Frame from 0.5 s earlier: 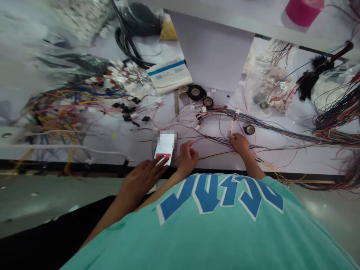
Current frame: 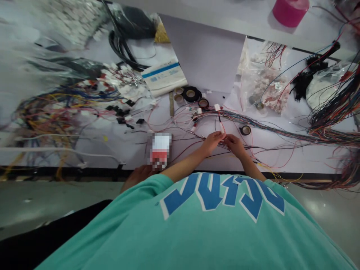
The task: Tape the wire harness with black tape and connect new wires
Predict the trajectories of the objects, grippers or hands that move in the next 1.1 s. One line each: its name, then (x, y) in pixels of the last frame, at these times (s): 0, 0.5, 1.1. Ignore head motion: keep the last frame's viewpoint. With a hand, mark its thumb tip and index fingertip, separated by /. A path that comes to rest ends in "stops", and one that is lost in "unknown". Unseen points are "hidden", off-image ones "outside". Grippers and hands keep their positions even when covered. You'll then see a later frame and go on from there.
pink wire harness with white connector: (223, 130) (227, 129) (234, 129)
left hand: (225, 134)/(224, 137) (233, 132)/(230, 137) (236, 135)/(235, 135)
right hand: (224, 140)/(222, 138) (238, 132)/(235, 130) (235, 127)/(235, 126)

